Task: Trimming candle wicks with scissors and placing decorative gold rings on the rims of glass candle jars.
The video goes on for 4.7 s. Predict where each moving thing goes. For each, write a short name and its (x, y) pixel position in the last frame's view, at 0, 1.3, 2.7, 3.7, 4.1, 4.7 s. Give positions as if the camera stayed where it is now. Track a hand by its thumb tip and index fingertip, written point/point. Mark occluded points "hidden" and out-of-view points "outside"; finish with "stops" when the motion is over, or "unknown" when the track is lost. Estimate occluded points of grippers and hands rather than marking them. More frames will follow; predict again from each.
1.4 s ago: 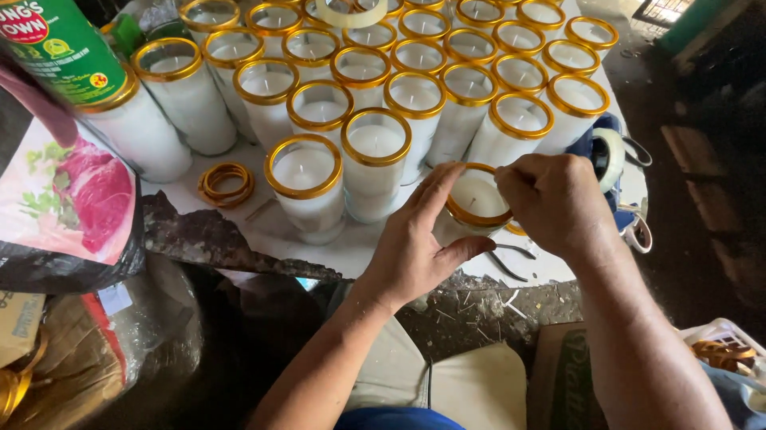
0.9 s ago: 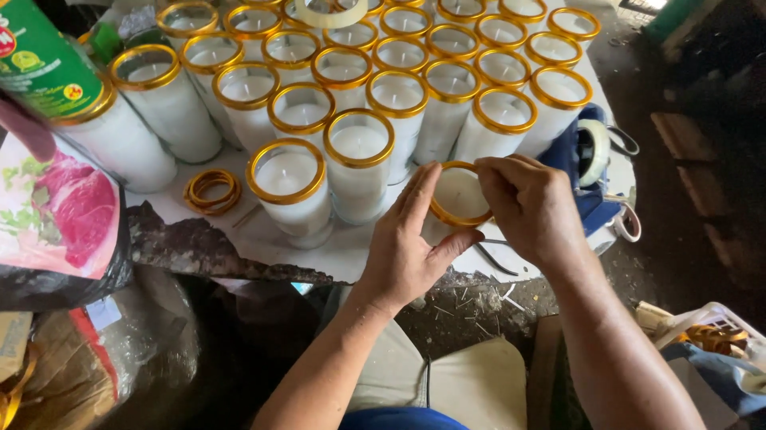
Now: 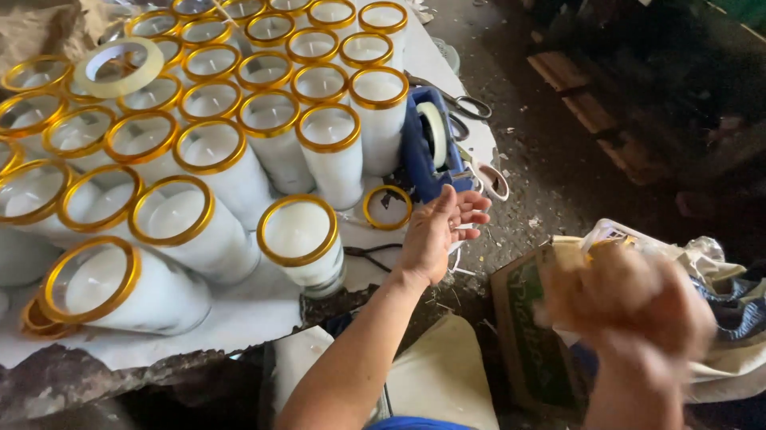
white glass candle jar with gold ring: (306, 247) (306, 247) (310, 246) (306, 250) (321, 242) (312, 256)
left hand: (451, 191)/(483, 201) (430, 259)/(422, 244) (333, 252)/(265, 201) (325, 272)/(281, 187) (358, 268)/(290, 187) (323, 288)/(316, 187)
right hand: (560, 319)/(618, 312) (436, 249)/(424, 226) (432, 267)/(434, 232) (349, 204)/(335, 172) (354, 234)/(329, 215) (334, 233)/(325, 220)

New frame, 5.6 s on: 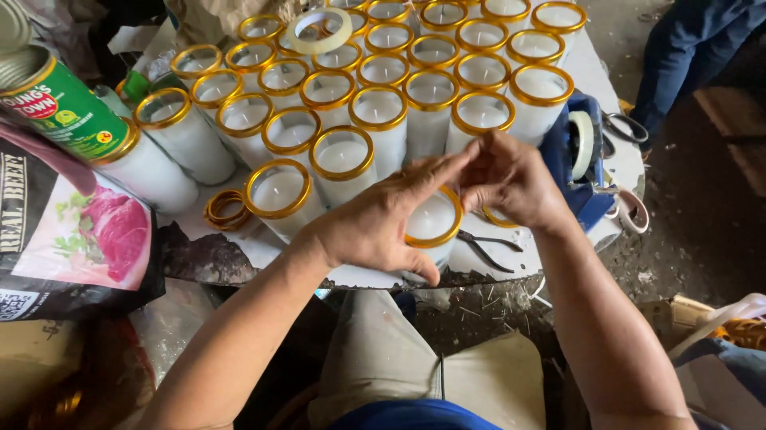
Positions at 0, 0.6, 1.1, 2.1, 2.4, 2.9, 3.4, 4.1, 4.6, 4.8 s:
white glass candle jar with gold ring: (430, 232) (432, 217) (428, 207) (432, 215) (432, 215) (432, 215) (432, 215) (432, 215) (428, 213) (427, 219)
left hand: (438, 280)/(464, 155) (461, 243)/(417, 170) (452, 243)/(421, 164) (606, 272)/(619, 255) (601, 276)/(611, 254) (596, 291)/(599, 262) (448, 250)/(453, 250) (393, 182)/(380, 168) (460, 228)/(398, 175) (450, 246)/(406, 171)
right hand: (466, 205)/(464, 163) (480, 199)/(460, 168) (484, 211)/(488, 161) (629, 237)/(645, 214) (603, 202)/(608, 181) (615, 207)/(601, 184) (537, 261)/(524, 239) (559, 291)/(569, 267) (559, 262)/(583, 247) (483, 168)/(480, 153)

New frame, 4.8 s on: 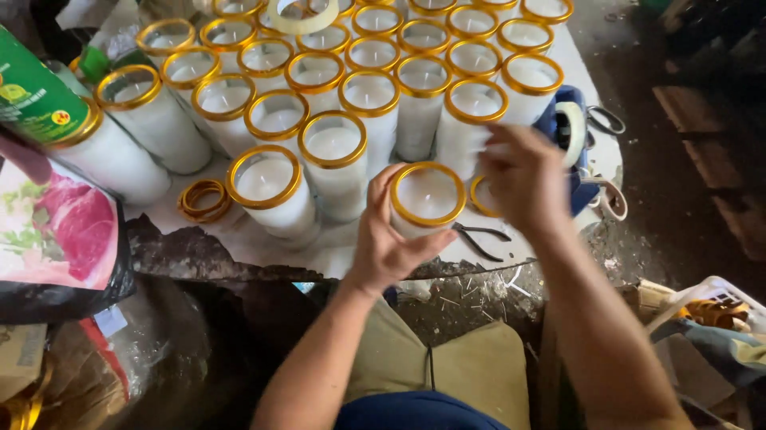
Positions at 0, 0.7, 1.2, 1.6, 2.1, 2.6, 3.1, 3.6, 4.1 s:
white glass candle jar with gold ring: (425, 210) (432, 210) (422, 205) (420, 204) (419, 202) (421, 163) (417, 152) stops
white glass candle jar with gold ring: (274, 197) (274, 197) (274, 197) (274, 197) (274, 197) (274, 197) (274, 197) (275, 188) (277, 176)
left hand: (449, 237)/(403, 160) (451, 241)/(416, 156) (449, 231)/(415, 148) (432, 234)/(425, 140) (426, 250)/(385, 190) (410, 209)/(385, 219) (316, 244)/(259, 236) (309, 216)/(235, 181) (312, 203)/(239, 168)
right hand: (479, 158)/(476, 142) (518, 255)/(531, 250) (458, 238)/(457, 211) (465, 179)/(470, 174) (465, 173)/(458, 159) (448, 233)/(453, 212) (459, 220)/(458, 198) (452, 221)/(449, 208) (441, 206)/(439, 197)

